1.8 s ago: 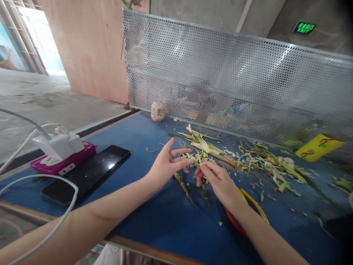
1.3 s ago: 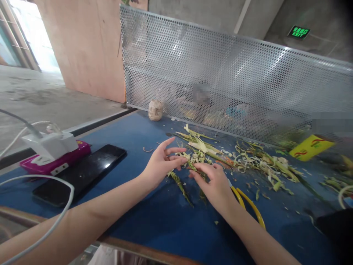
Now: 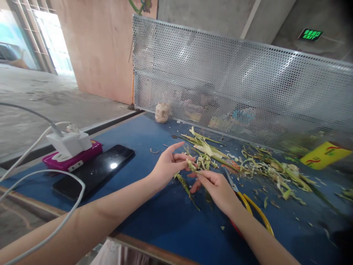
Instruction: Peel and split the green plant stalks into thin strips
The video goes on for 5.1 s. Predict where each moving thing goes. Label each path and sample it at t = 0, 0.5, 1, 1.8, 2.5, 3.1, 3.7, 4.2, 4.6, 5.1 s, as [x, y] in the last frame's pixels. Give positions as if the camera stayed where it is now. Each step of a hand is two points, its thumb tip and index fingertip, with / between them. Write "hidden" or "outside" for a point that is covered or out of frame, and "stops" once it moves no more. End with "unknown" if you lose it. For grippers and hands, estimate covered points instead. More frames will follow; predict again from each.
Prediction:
left hand: [192, 161]/[184, 143] [195, 163]/[186, 144] [194, 164]/[186, 148] [195, 166]/[182, 147] [201, 169]/[189, 147] [196, 166]/[189, 149] [191, 171]/[191, 144] [204, 129]/[198, 115] [213, 145]/[221, 139] [205, 141]/[214, 138]
right hand: [196, 173]/[186, 177] [197, 173]/[188, 184] [201, 184]/[213, 192] [208, 171]/[213, 177] [202, 175]/[204, 178] [200, 169]/[201, 181] [208, 164]/[205, 180] [208, 165]/[208, 179] [209, 165]/[205, 174] [207, 167]/[202, 172]

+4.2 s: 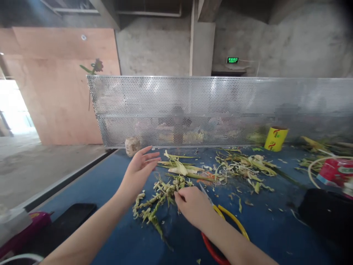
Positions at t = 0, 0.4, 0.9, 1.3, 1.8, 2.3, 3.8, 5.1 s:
woven green leaf figure: [164, 195] [165, 194] [166, 192] [164, 192] [165, 194] [162, 195] [156, 208] [156, 208]
long pale leaf with tapering green tip: [180, 167] hidden hidden hidden [189, 162] [178, 140] [180, 115] [120, 161]
left hand: [159, 160]/[154, 147] [184, 167]/[191, 158] [179, 163]/[187, 158] [181, 167]/[191, 156] [182, 161]/[188, 151] [178, 140]/[177, 129] [178, 120]/[166, 101] [114, 158]/[101, 157]
right hand: [177, 193]/[182, 209] [179, 192]/[180, 203] [176, 196]/[176, 202] [175, 197]/[174, 203] [175, 197]/[175, 205] [176, 196]/[177, 205] [157, 165]/[163, 161] [155, 214]/[154, 217]

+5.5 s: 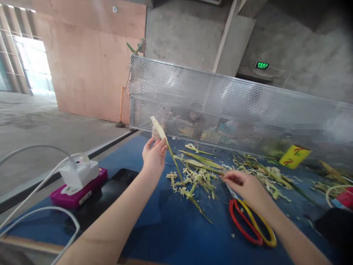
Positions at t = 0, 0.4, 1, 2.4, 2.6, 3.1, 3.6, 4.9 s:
long pale leaf with tapering green tip: [165, 141] [186, 148] [199, 164] [191, 163] [198, 163] [206, 172] [204, 179] [204, 186]
left hand: [163, 141]/[154, 138] [186, 149]/[175, 141] [200, 161]/[191, 150] [192, 154]/[182, 146] [200, 160]/[190, 149] [209, 168]/[198, 156] [207, 172]/[199, 159] [205, 174]/[198, 162]
right hand: [227, 178]/[225, 180] [224, 156]/[222, 152] [202, 158]/[204, 167] [213, 170]/[213, 174] [247, 158]/[250, 155] [208, 161]/[210, 173] [203, 168]/[209, 180] [205, 168]/[208, 180]

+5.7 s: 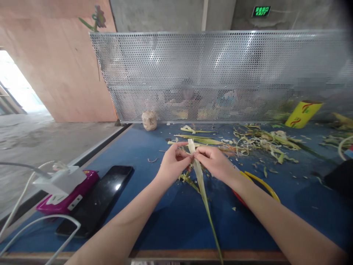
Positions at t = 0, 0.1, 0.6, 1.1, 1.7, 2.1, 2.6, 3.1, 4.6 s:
long pale leaf with tapering green tip: [199, 174] [200, 175] [197, 181] [202, 180] [208, 184] [209, 183] [208, 183] [209, 185] [190, 155]
left hand: [194, 157]/[189, 145] [193, 157]/[189, 146] [190, 159]/[188, 149] [192, 161]/[191, 150] [200, 172]/[199, 151] [199, 159]/[192, 143] [198, 161]/[194, 144] [192, 161]/[191, 144] [190, 154]/[169, 136]
right hand: [196, 155]/[202, 162] [195, 156]/[203, 162] [194, 162]/[195, 173] [199, 150]/[197, 168] [195, 154]/[200, 162] [197, 155]/[200, 162] [196, 156]/[202, 163] [196, 154]/[204, 163] [191, 157]/[195, 162]

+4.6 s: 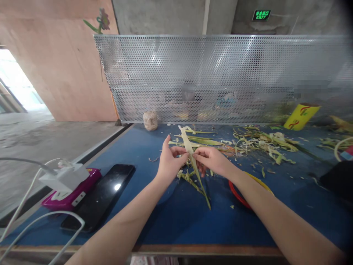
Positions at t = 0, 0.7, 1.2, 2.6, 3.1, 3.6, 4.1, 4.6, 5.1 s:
long pale leaf with tapering green tip: [191, 155] [195, 157] [193, 162] [209, 186] [196, 181] [203, 174] [203, 171] [203, 172] [197, 191]
thin white and green stalk strip: hidden hidden hidden [215, 135] [235, 133] [208, 157] [212, 176] [209, 179] [205, 182]
left hand: [191, 154]/[170, 136] [194, 155]/[175, 134] [195, 156]/[172, 134] [208, 173]/[209, 146] [217, 179]/[213, 147] [198, 163]/[190, 152] unknown
right hand: [192, 157]/[195, 161] [195, 152]/[198, 161] [195, 150]/[197, 158] [213, 138]/[214, 144] [233, 133]/[232, 139] [207, 156]/[208, 162] [199, 166]/[199, 170] [201, 170]/[200, 173] [205, 158]/[204, 163]

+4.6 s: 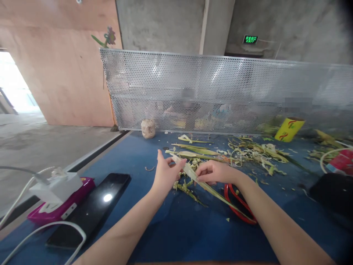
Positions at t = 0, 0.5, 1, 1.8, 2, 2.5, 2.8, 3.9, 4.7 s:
long pale leaf with tapering green tip: [200, 183] [193, 203] [189, 212] stops
yellow-green husked stalk: [193, 155] [193, 155] [193, 155] [193, 154] [196, 155] [206, 141] [208, 135] [177, 150] [177, 149]
left hand: [186, 158]/[158, 150] [185, 161]/[160, 146] [178, 161]/[162, 143] [173, 165]/[160, 145] [174, 164]/[162, 144] [175, 163]/[164, 144] [177, 161]/[167, 143] [163, 146]/[151, 142] [173, 151]/[159, 139]
right hand: [198, 181]/[197, 184] [202, 169]/[200, 173] [209, 154]/[207, 155] [205, 156]/[203, 158] [206, 155]/[205, 158] [215, 146]/[212, 146] [214, 143]/[211, 144] [194, 155]/[191, 156] [178, 149]/[178, 151]

